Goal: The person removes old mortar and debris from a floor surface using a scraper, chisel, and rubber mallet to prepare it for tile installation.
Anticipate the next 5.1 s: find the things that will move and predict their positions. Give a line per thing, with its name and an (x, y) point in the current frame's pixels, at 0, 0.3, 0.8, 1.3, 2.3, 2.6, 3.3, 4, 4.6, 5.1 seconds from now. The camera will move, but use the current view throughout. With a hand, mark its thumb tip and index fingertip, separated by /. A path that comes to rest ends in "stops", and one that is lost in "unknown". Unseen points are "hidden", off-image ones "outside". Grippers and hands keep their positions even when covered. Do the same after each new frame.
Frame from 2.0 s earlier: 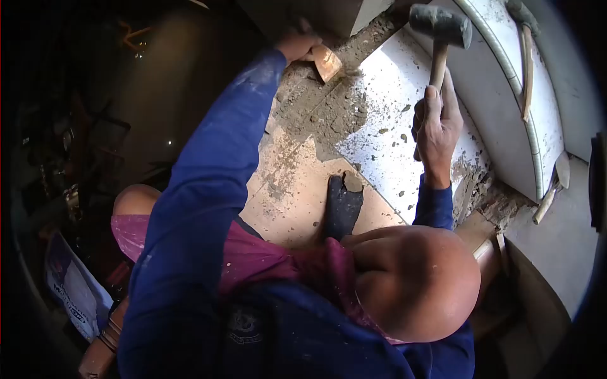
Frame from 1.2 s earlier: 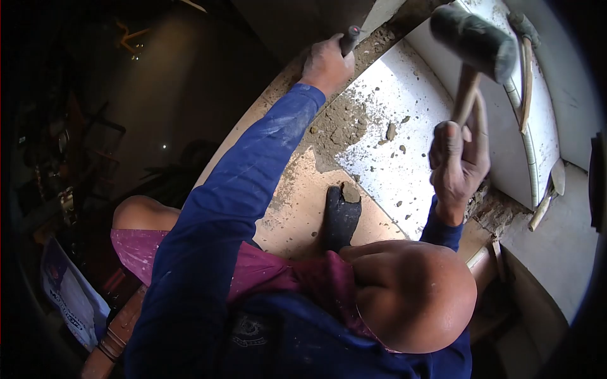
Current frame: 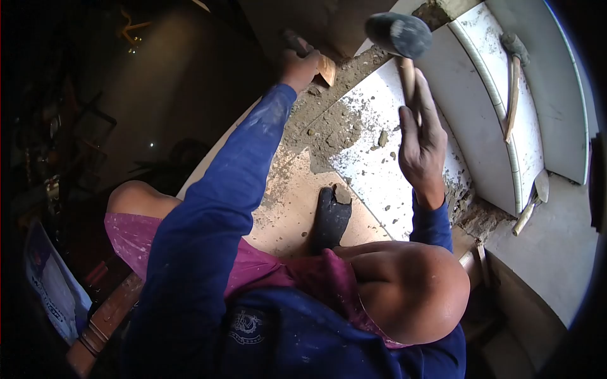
black rubber mallet with wooden handle: (404, 59) (419, 61) (468, 72) (433, 85) (394, 66) (456, 94) (444, 137) (428, 137) (482, 190) (448, 136)
rusty scraper with gray and red handle: (311, 57) (329, 68) (342, 76) (332, 58) (351, 57) (330, 62) (377, 98) (380, 95) stops
left hand: (319, 49)/(314, 55) (338, 68)/(330, 68) (350, 76)/(345, 70) (345, 56)/(338, 48) (360, 63)/(358, 55) (345, 62)/(345, 59) (378, 97)/(385, 97) (394, 106)/(400, 99) (394, 106)/(399, 99) (397, 99)/(401, 92)
right hand: (402, 109)/(417, 71) (416, 111)/(434, 80) (413, 111)/(427, 78) (421, 124)/(433, 99) (406, 100)/(415, 71) (441, 129)/(452, 111) (425, 157)/(416, 166) (412, 152)/(403, 158) (439, 171)/(429, 166) (429, 151)/(419, 163)

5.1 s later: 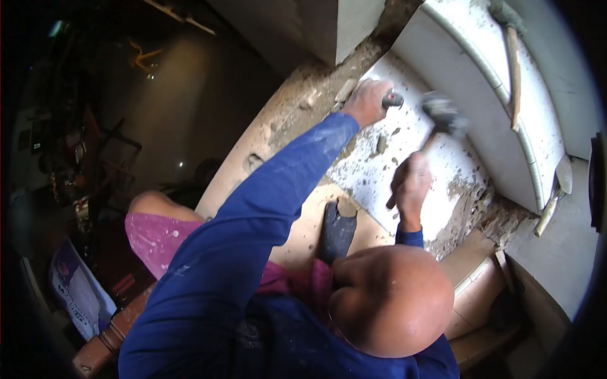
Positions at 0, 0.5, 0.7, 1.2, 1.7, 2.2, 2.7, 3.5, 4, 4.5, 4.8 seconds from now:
black rubber mallet with wooden handle: (435, 133) (412, 131) (454, 158) (444, 151) (435, 164) (419, 189) stops
rusty scraper with gray and red handle: (370, 96) (369, 95) (367, 97) (370, 98) (369, 97) (370, 99) (365, 105) (376, 88) (342, 102) (327, 117) (369, 84)
left hand: (386, 101)/(387, 93) (385, 101)/(384, 96) (385, 102)/(385, 96) (382, 104)/(385, 97) (368, 103)/(379, 89) (334, 98)/(342, 79) (334, 92)/(341, 72) (317, 127)/(320, 110) (314, 110)/(321, 98) (289, 142)/(296, 128) (302, 155)/(309, 137)
right hand: (419, 152)/(410, 166) (413, 157)/(408, 163) (411, 153)/(404, 165) (405, 155)/(400, 160) (420, 184)/(419, 195) (428, 187)/(437, 177) (360, 106)/(369, 108) (375, 99)/(381, 92) (345, 109)/(348, 113) (321, 136)/(325, 137) (364, 94)/(367, 93)

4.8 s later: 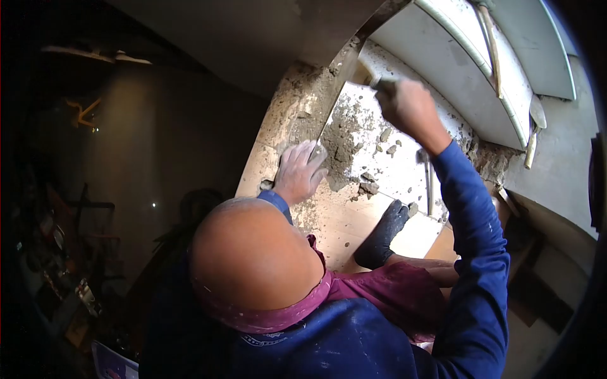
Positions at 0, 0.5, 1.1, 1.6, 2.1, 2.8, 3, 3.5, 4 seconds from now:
rusty scraper with gray and red handle: (376, 83) (386, 43) (375, 42) (387, 42) (373, 62) (374, 69) (391, 50) (396, 58) (370, 60)
left hand: (322, 168)/(322, 148) (322, 171)/(324, 154) (322, 172)/(323, 154) (322, 171)/(322, 154) (322, 170)/(322, 154) (321, 169)/(320, 153) (320, 168)/(319, 152) (328, 151)/(327, 136) (338, 82)/(330, 66)
right hand: (380, 97)/(379, 94) (393, 42)/(402, 45) (388, 35)/(389, 33) (394, 48)/(391, 44) (378, 60)/(374, 54) (375, 67)/(373, 63) (389, 59)/(386, 48) (393, 67)/(393, 58) (375, 67)/(370, 59)

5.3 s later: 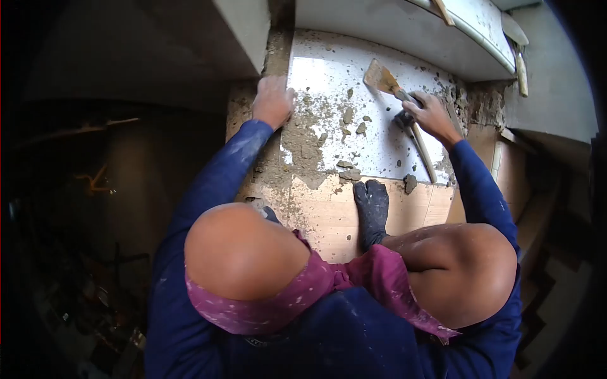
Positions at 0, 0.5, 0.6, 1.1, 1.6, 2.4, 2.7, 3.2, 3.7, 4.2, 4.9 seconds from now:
rusty scraper with gray and red handle: (399, 93) (388, 75) stops
thin flat metal strip (chisel): hidden hidden hidden hidden hidden hidden hidden hidden (452, 115) (428, 92) (352, 115)
left hand: (290, 94)/(286, 82) (301, 167)/(299, 155) (296, 182)/(294, 171) (275, 158)/(269, 148) (297, 182)/(276, 162) (286, 180)/(275, 167) (312, 187)/(297, 163) (361, 159)/(349, 131) (354, 146)/(362, 142) (286, 117)/(284, 97) (276, 210)/(283, 176)
right hand: (406, 120)/(412, 115) (417, 89)/(417, 83) (392, 82)/(390, 73) (278, 140)/(278, 130) (302, 156)/(290, 143) (330, 122)/(321, 104) (335, 136)/(328, 117) (419, 122)/(424, 106) (454, 118)/(458, 110) (421, 94)/(413, 90) (357, 123)/(350, 116)

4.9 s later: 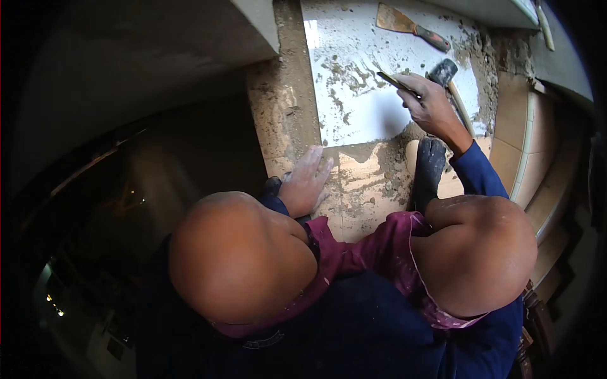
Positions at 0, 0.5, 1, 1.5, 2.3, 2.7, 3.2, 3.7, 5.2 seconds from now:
black rubber mallet with wooden handle: (451, 87) (451, 87) (448, 82) (414, 147) (418, 144) stops
rusty scraper with gray and red handle: (414, 28) (414, 28) (414, 28) (414, 28) (414, 28) (414, 28) (415, 31) (450, 97) (450, 97)
thin flat metal strip (chisel): (399, 85) (398, 145) (462, 105) (458, 162) (442, 62) (355, 3) (423, 23) outside (425, 37)
left hand: (330, 193)/(330, 158) (346, 172)/(344, 134) (372, 129)/(374, 92) (379, 55)/(371, 22) (315, 57)/(313, 45) (305, 54)/(306, 44) (311, 55)/(309, 44) (313, 58)/(310, 45) (321, 63)/(315, 44)
right hand: (407, 95)/(396, 86) (402, 140)/(390, 127) (456, 112)/(458, 106) (436, 168)/(437, 157) (418, 76)/(417, 74) (335, 29)/(336, 28) (413, 32)/(417, 29) (338, 23)/(336, 21) (411, 48)/(410, 45)

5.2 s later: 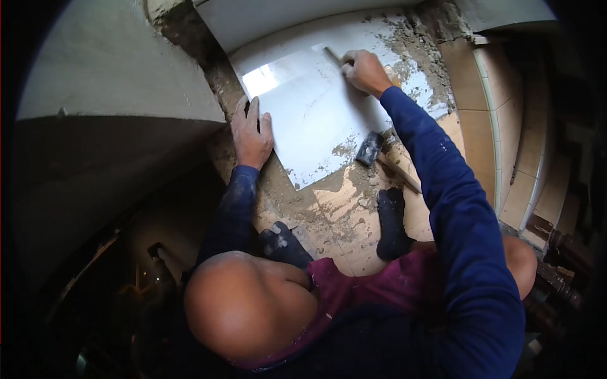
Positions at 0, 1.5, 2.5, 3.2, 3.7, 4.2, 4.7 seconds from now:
rusty scraper with gray and red handle: (395, 96) (395, 96) (395, 96) (247, 97) (247, 104) (239, 122) (243, 144)
thin flat metal strip (chisel): (337, 60) (262, 155) (290, 241) stops
left hand: (265, 117)/(255, 100) (275, 169)/(269, 154) (288, 189)/(284, 175) stops
right hand: (342, 67)/(341, 64) (292, 143)/(292, 140) (345, 140)/(345, 129) (258, 118)/(251, 96) (244, 143)/(244, 107) (238, 148)/(239, 119) (244, 149)/(248, 129)

